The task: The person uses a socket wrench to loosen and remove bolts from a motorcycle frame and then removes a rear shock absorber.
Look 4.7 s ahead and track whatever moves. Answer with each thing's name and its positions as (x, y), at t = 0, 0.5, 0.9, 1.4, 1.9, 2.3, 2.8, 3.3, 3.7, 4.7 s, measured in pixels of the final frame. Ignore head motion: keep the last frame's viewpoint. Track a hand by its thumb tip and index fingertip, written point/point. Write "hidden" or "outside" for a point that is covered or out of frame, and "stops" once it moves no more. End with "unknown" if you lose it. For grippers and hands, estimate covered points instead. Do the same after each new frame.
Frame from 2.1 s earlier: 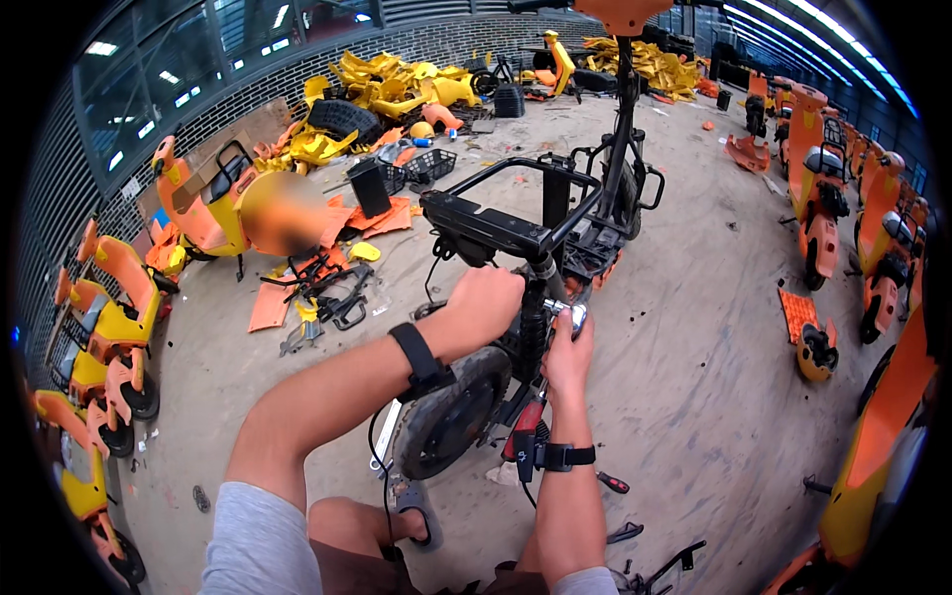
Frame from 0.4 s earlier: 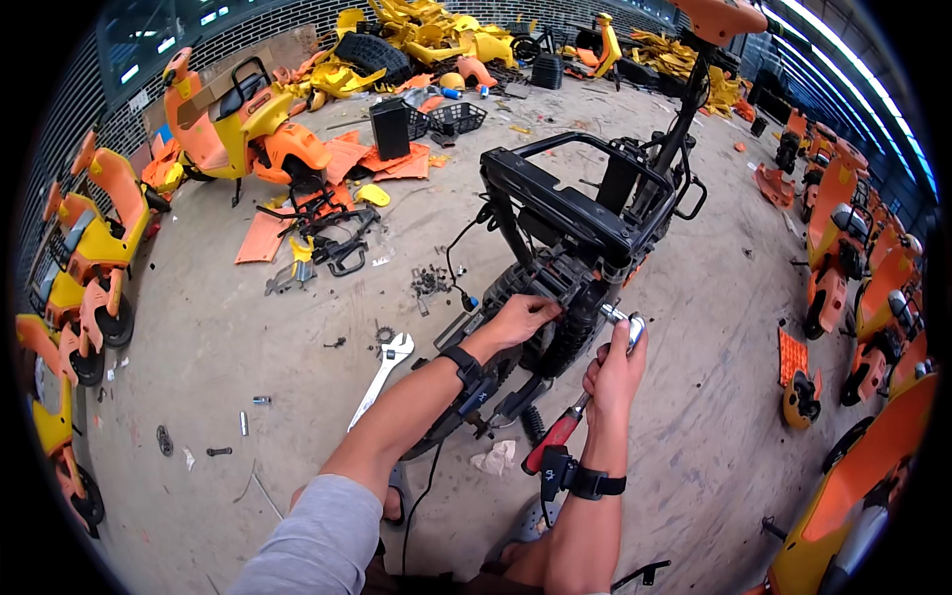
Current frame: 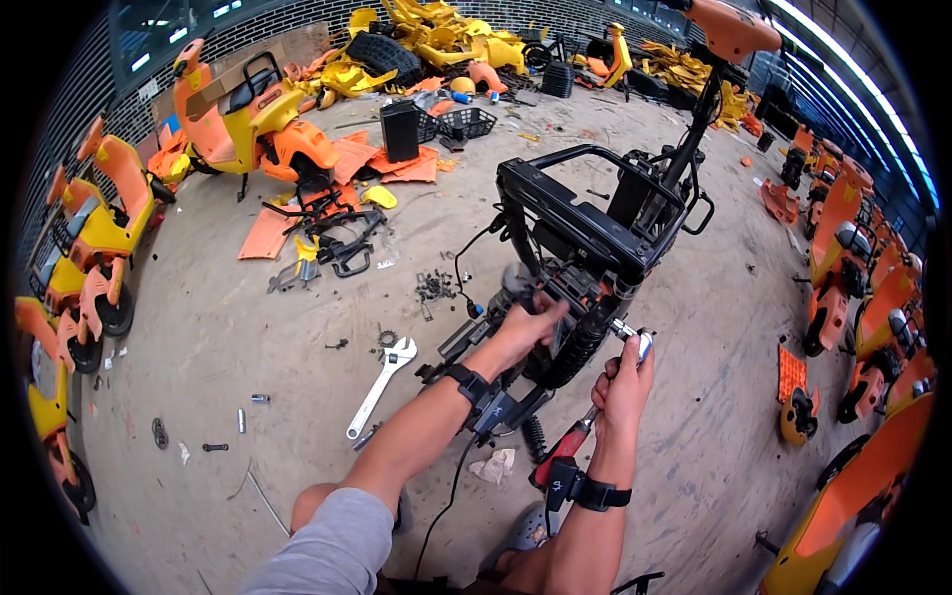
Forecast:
slim black wrench: (535, 308) (548, 327) (545, 323) (531, 298) hidden hidden hidden hidden (565, 330) (561, 327)
left hand: (563, 309)/(561, 312) (591, 293)/(583, 305) (583, 295)/(580, 306) (529, 308)/(522, 298) (556, 291)/(551, 284) (570, 301)/(567, 297) (567, 317)/(548, 315) (569, 310)/(565, 308) (561, 328)/(556, 314) (588, 293)/(582, 312)

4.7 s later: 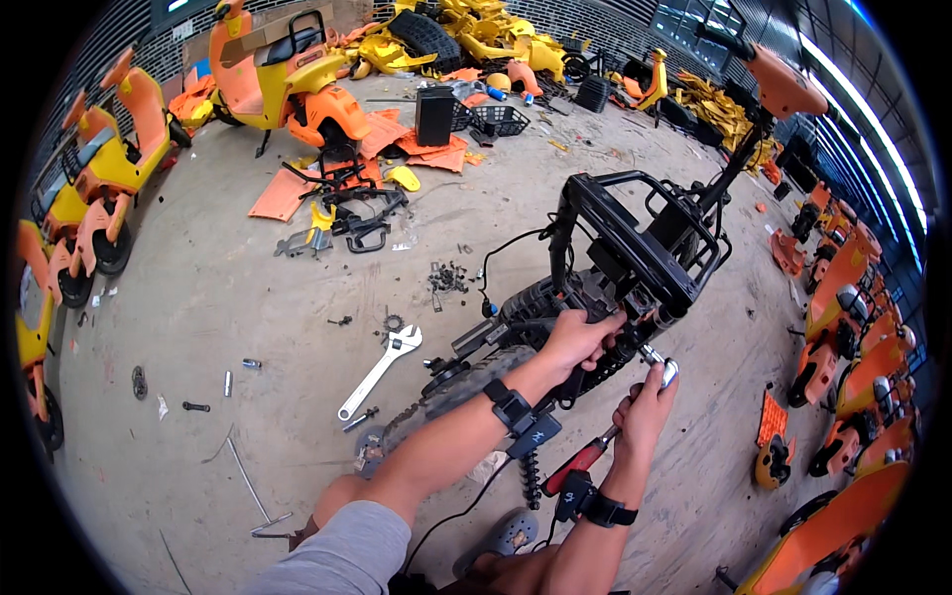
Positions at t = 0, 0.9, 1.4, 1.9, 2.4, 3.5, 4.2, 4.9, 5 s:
red-handled ratchet socket wrench: (611, 431) (607, 429) (596, 427) stops
slim black wrench: (592, 345) (586, 357) (580, 348) (583, 345) (569, 330) hidden (578, 332) (557, 335) (551, 337)
left hand: (625, 318)/(614, 334) (637, 320)/(622, 332) (623, 323)/(617, 327) (624, 318)/(613, 325) (579, 338)/(575, 350) (598, 341)/(598, 334) (560, 359)/(590, 312) (553, 344)/(552, 332) (546, 346)/(544, 335)

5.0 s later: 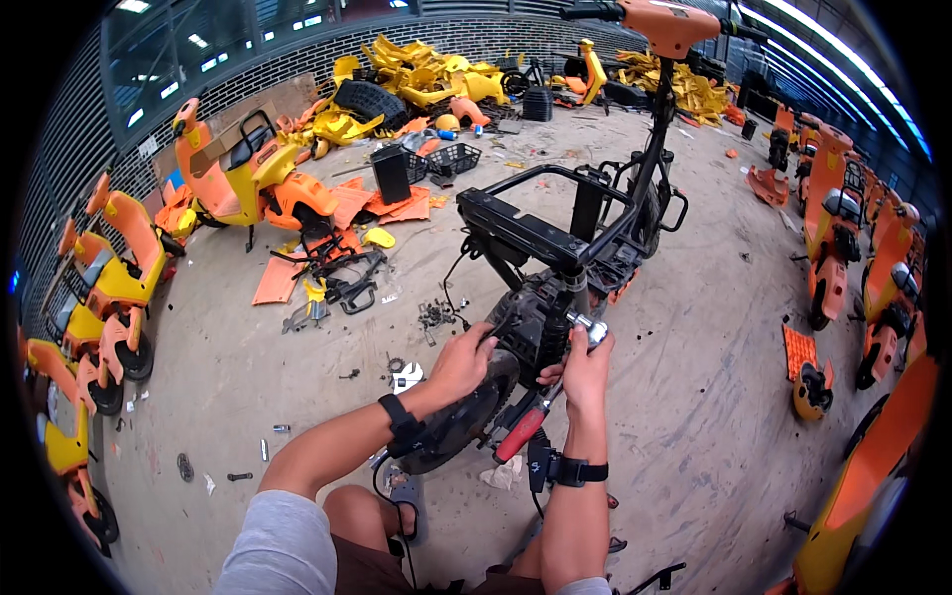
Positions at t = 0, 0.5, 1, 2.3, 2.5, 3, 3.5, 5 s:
slim black wrench: (495, 329) (508, 316) (521, 303) (525, 329) (517, 327) (510, 297) hidden (543, 325)
left hand: (491, 337)/(490, 329) (508, 293)/(502, 288) (512, 328)/(510, 320) (534, 317)/(537, 322) (511, 305)/(521, 325) (505, 307)/(498, 314) (522, 301)/(516, 298) (541, 327)/(540, 347)
right hand: (582, 325)/(585, 329) (584, 324)/(587, 329) (580, 324)/(589, 326) (596, 324)/(592, 331) (595, 324)/(595, 328) (600, 324)/(600, 325) (596, 321)/(598, 323) (607, 322)/(601, 330)

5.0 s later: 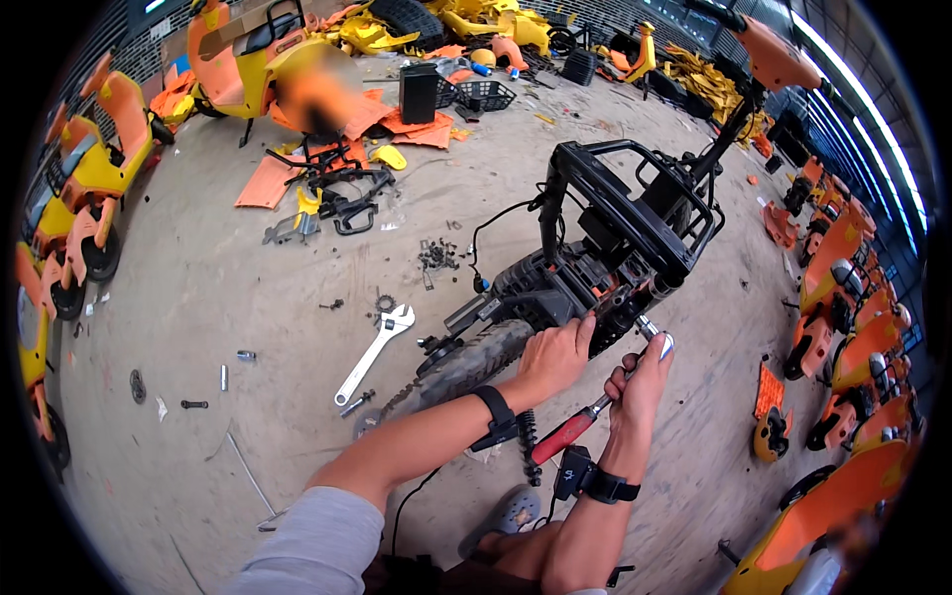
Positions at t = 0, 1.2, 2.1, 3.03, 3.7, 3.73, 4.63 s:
slim black wrench: (589, 317) (548, 317) hidden (584, 327) (562, 322) (562, 320) hidden
left hand: (590, 321)/(576, 338) (548, 330)/(543, 324) (588, 307)/(568, 307) (566, 344)/(572, 315) (558, 332)/(555, 322) (557, 332)/(552, 324) (599, 302)/(581, 296)

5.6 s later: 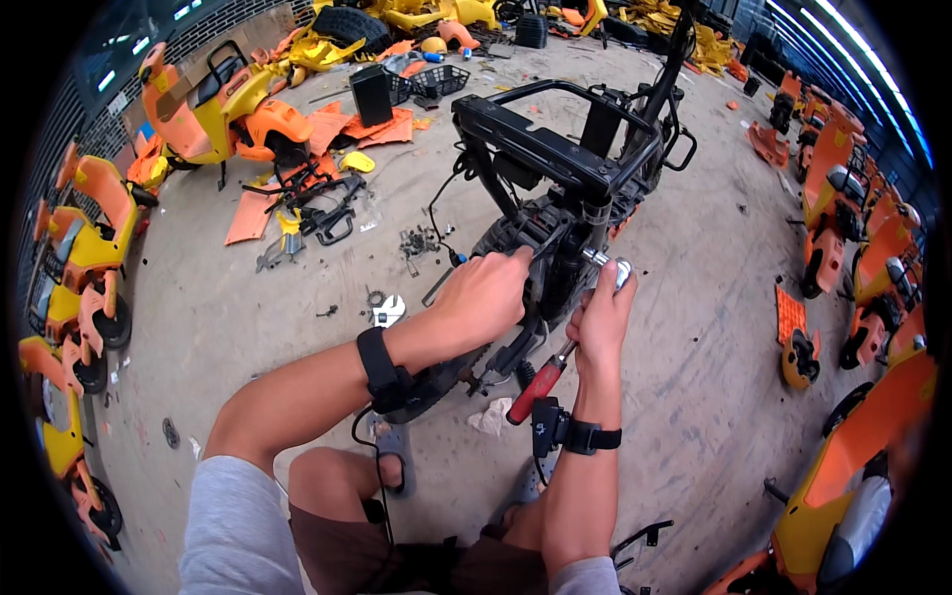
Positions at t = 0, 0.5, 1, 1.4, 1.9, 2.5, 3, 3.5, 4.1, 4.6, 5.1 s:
slim black wrench: (535, 253) (525, 265) (526, 236) (529, 230) (534, 222) (539, 213) (538, 218) (522, 243) (522, 251) (525, 253) (529, 265)
left hand: (518, 279)/(518, 260) (519, 278)/(517, 267) (499, 252)/(491, 248) (510, 221)/(500, 234) (517, 229)/(507, 244) (523, 217)/(506, 226) (524, 223)/(511, 220) (504, 262)/(507, 249) (506, 277)/(503, 262) (513, 275)/(513, 256) (522, 282)/(519, 263)

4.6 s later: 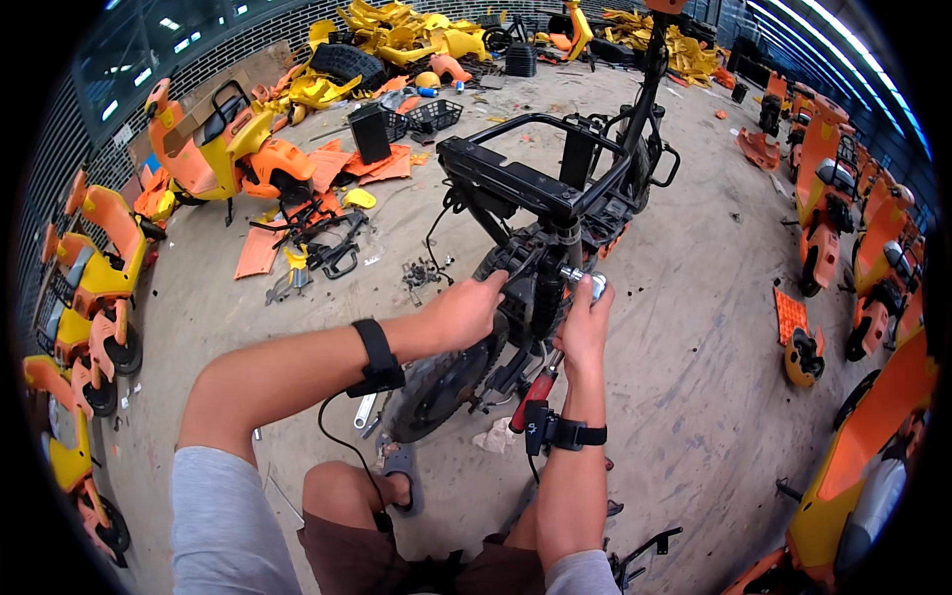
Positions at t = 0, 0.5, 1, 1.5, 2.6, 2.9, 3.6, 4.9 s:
left hand: (500, 297)/(499, 280) (508, 303)/(506, 287) (504, 301)/(490, 299) (505, 310)/(489, 309) (501, 269)/(503, 265) (508, 263)/(513, 262) (496, 259)/(499, 257) (503, 267)/(503, 262)
right hand: (587, 278)/(589, 280) (593, 276)/(589, 284) (592, 274)/(588, 280) (595, 281)/(591, 289) (607, 281)/(599, 289) (607, 281)/(601, 294) (598, 284)/(594, 289) (588, 280)/(588, 284)

